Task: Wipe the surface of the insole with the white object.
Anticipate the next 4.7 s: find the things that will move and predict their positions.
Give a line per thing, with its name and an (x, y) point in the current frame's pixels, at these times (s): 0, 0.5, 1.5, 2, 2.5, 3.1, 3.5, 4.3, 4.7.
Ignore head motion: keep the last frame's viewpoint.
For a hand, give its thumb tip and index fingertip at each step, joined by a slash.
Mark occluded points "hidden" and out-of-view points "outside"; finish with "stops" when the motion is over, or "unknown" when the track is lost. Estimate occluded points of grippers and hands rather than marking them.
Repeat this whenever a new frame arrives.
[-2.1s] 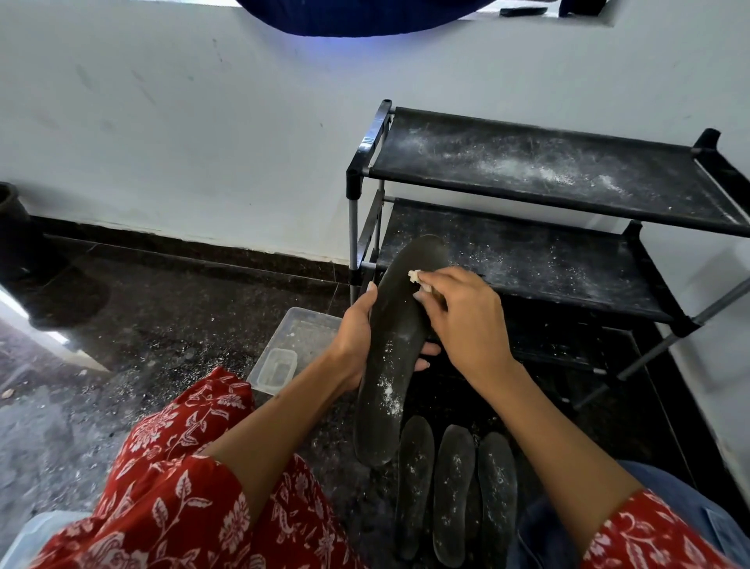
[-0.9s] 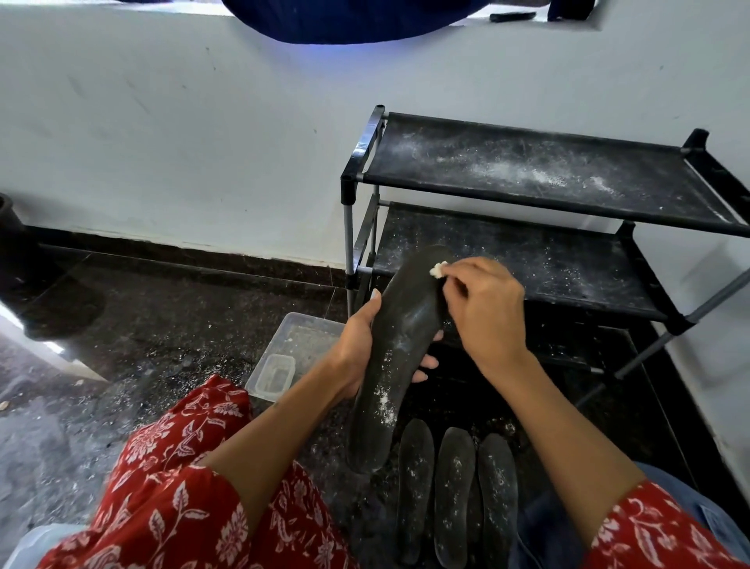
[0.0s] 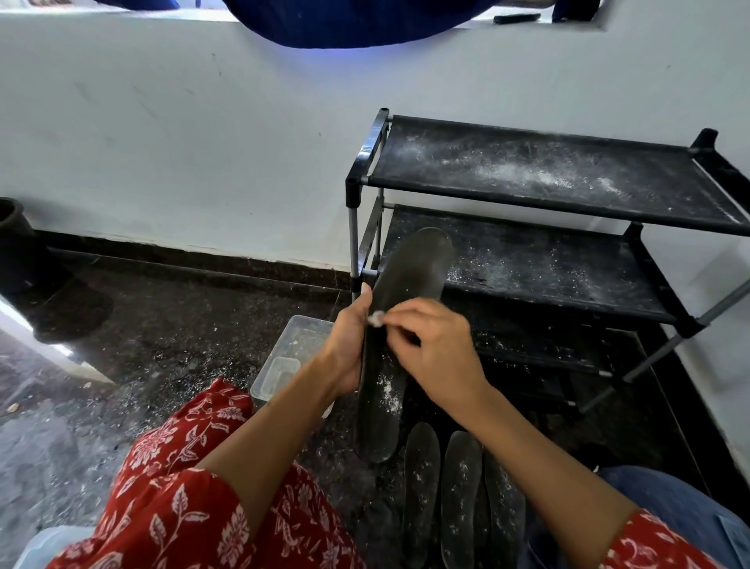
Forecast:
dark grey insole: (382, 344) (381, 346) (390, 351) (386, 329) (383, 315) (393, 301) (396, 318) (383, 325) (382, 314)
small crumpled white wad: (376, 318) (384, 308) (402, 297) (394, 293) (353, 355) (369, 322) (411, 275) (381, 314) (365, 354)
left hand: (371, 286)/(416, 309) (370, 288)/(414, 312) (373, 286)/(424, 323) (368, 276)/(420, 309) (354, 274)/(415, 303) (365, 281)/(411, 304) (369, 282)/(421, 317) (363, 286)/(411, 313) (352, 283)/(400, 309)
right hand: (390, 327)/(378, 315) (398, 322)/(386, 308) (411, 311)/(403, 302) (402, 317)/(395, 294) (364, 362)/(350, 358) (380, 342)/(368, 328) (426, 289)/(417, 272) (396, 327)/(384, 315) (376, 364)/(364, 356)

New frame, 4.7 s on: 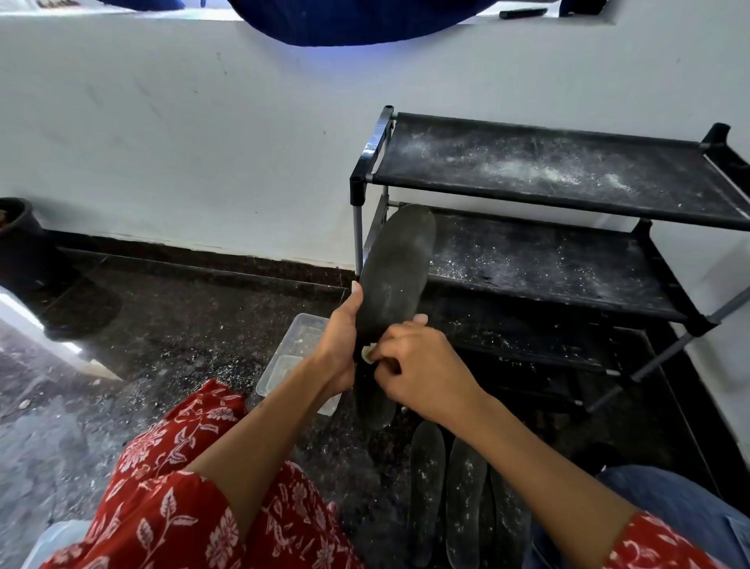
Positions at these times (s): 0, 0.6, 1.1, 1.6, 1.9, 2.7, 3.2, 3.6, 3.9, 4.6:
dark grey insole: (387, 312) (384, 307) (391, 297) (386, 293) (378, 285) (366, 278) (361, 276) (369, 280) (393, 293) (386, 293)
small crumpled white wad: (369, 352) (385, 319) (389, 314) (374, 332) (377, 321) (369, 364) (370, 374) (367, 350) (362, 334) (354, 348)
left hand: (356, 281)/(405, 307) (357, 280)/(407, 304) (370, 289)/(407, 318) (353, 278)/(406, 304) (348, 275)/(401, 297) (335, 270)/(398, 303) (330, 271)/(394, 300) (337, 272)/(395, 297) (360, 282)/(408, 305) (356, 280)/(406, 305)
right hand: (380, 362)/(368, 354) (392, 333)/(384, 325) (398, 333)/(388, 321) (387, 355)/(375, 343) (389, 331)/(378, 326) (380, 377)/(369, 375) (382, 377)/(371, 377) (374, 355)/(370, 351) (375, 347)/(359, 336) (365, 359)/(350, 351)

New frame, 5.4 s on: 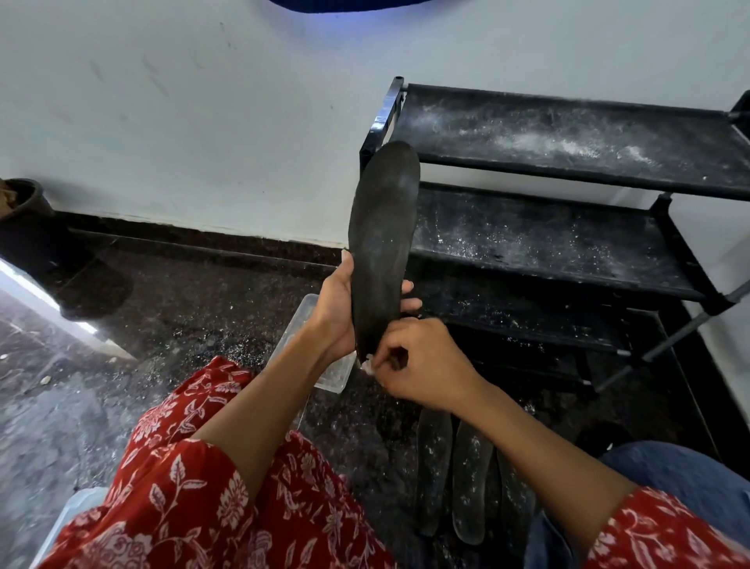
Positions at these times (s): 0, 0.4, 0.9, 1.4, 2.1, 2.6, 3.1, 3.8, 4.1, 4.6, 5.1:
dark grey insole: (380, 257) (370, 252) (366, 251) (370, 251) (413, 291) (402, 278) (402, 284) (395, 289) (401, 326) (409, 387) (406, 449)
small crumpled white wad: (368, 365) (372, 390) (362, 359) (381, 317) (437, 252) (369, 358) (394, 320) (407, 350) (401, 436) (418, 439) (418, 488)
left hand: (347, 251)/(403, 273) (340, 247)/(400, 272) (337, 248)/(398, 270) (340, 248)/(398, 267) (389, 270)/(438, 316) (366, 266)/(416, 298) (378, 269)/(418, 294) (368, 274)/(420, 300) (381, 302)/(428, 337) (393, 370)/(423, 395) (383, 448)/(394, 456)
right hand: (379, 360)/(376, 367) (382, 382)/(380, 385) (374, 366)/(366, 360) (388, 326)/(383, 321) (450, 267)/(444, 252) (380, 366)/(369, 362) (406, 327)/(397, 326) (414, 351)/(410, 352) (409, 424)/(394, 424) (425, 440)/(418, 436) (424, 488)/(423, 484)

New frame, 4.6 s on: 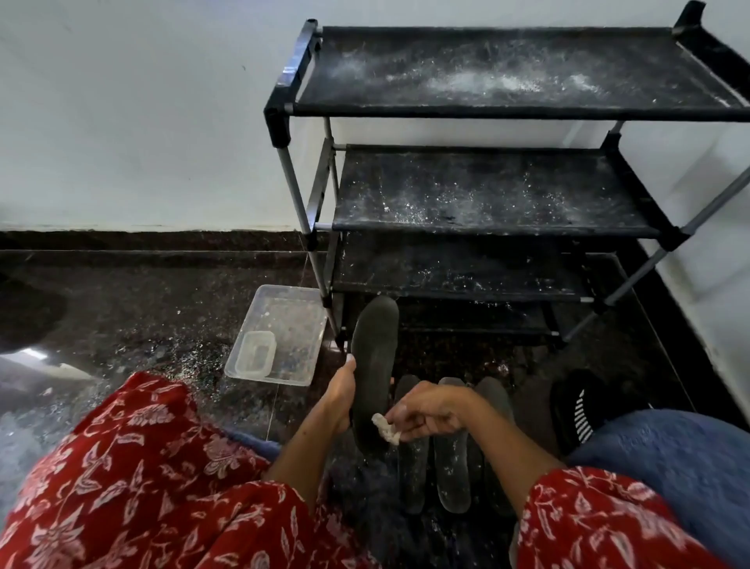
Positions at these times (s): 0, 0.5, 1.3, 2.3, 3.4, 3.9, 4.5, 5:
dark grey insole: (374, 372) (381, 433) (363, 440) (358, 436) stops
dark grey insole: (412, 452) (412, 452) (412, 452) (410, 442) (420, 345) (436, 282) (422, 318) (426, 335)
small crumpled white wad: (386, 428) (396, 473) (382, 479) (410, 471) (434, 381) (463, 331) (459, 357) (471, 245)
left hand: (354, 357)/(389, 378) (357, 437)/(370, 443) (350, 468)/(353, 459) (391, 449)/(392, 446) (393, 362)/(402, 359) (414, 257)/(423, 283) (371, 217)/(451, 242) (394, 225)/(468, 255)
right hand: (393, 427)/(385, 425) (402, 473)/(401, 469) (387, 476)/(382, 479) (413, 469)/(418, 464) (442, 383)/(441, 376) (473, 331)/(483, 322) (468, 360)/(454, 349) (480, 256)/(476, 234)

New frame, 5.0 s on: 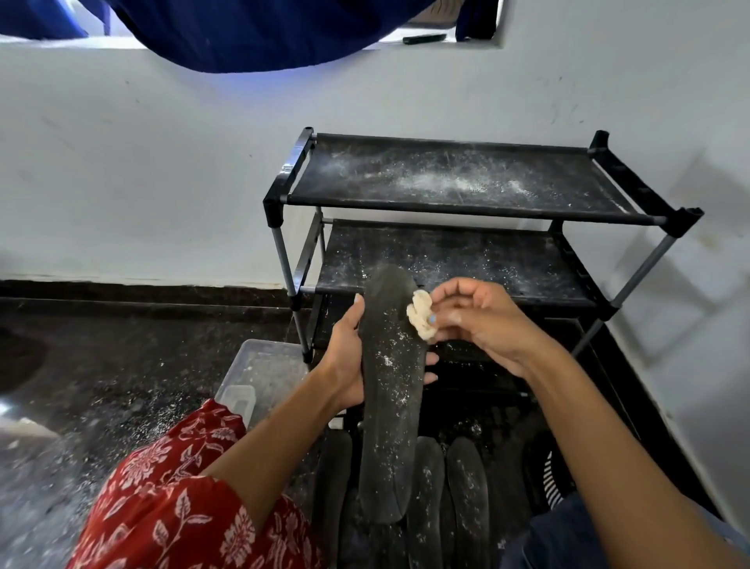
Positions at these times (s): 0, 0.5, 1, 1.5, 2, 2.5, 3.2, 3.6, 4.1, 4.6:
dark grey insole: (393, 391) (398, 398) (397, 400) (395, 406) (392, 399) (386, 390) (384, 386) (381, 388) (389, 375) (385, 366)
small crumpled white wad: (421, 314) (418, 273) (416, 277) (393, 301) (395, 308) (387, 320) (396, 316) (393, 319) (400, 311) (386, 321)
left hand: (363, 295)/(423, 321) (386, 300)/(444, 341) (380, 304)/(442, 342) (376, 307)/(428, 334) (373, 308)/(423, 335) (366, 303)/(415, 326) (360, 300)/(411, 323) (361, 296)/(409, 318) (361, 289)/(419, 322) (365, 289)/(413, 317)
right hand: (428, 323)/(425, 306) (426, 286)/(418, 267) (428, 291)/(419, 277) (405, 313)/(393, 300) (407, 321)/(395, 310) (404, 328)/(391, 317) (406, 327)/(396, 317) (405, 333)/(392, 322) (411, 323)/(405, 314) (398, 337)/(389, 324)

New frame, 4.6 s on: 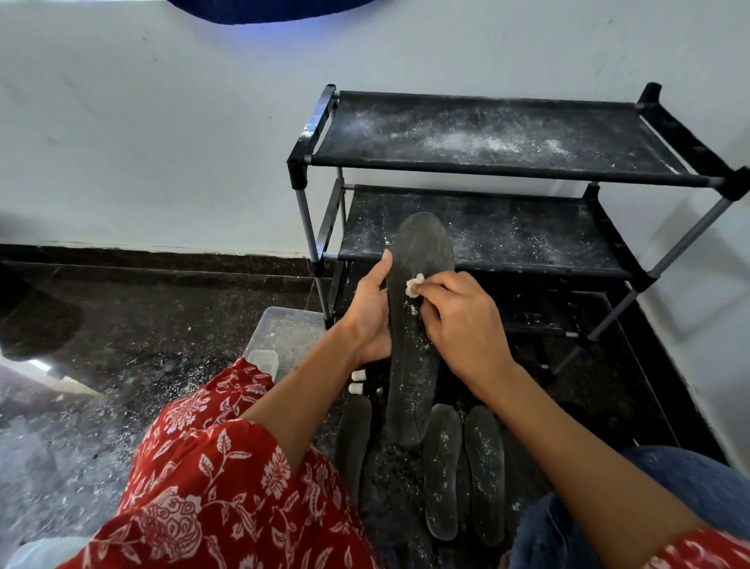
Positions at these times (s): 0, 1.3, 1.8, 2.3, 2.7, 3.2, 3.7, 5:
dark grey insole: (411, 331) (400, 334) (391, 331) (408, 332) (405, 334) (406, 332) (409, 319) (410, 312)
small crumpled white wad: (414, 285) (384, 329) (384, 320) (418, 290) (415, 287) (423, 285) (429, 282) (408, 286)
left hand: (392, 253)/(440, 283) (380, 260)/(426, 288) (375, 258)/(424, 287) (386, 258)/(437, 288) (387, 261)/(437, 293) (382, 262)/(432, 289) (379, 255)/(439, 288) (395, 251)/(446, 288)
right hand: (426, 302)/(417, 289) (400, 340)/(385, 335) (397, 337)/(383, 331) (430, 295)/(421, 296) (420, 299)/(413, 293) (428, 295)/(424, 289) (434, 297)/(430, 286) (422, 295)/(411, 284)

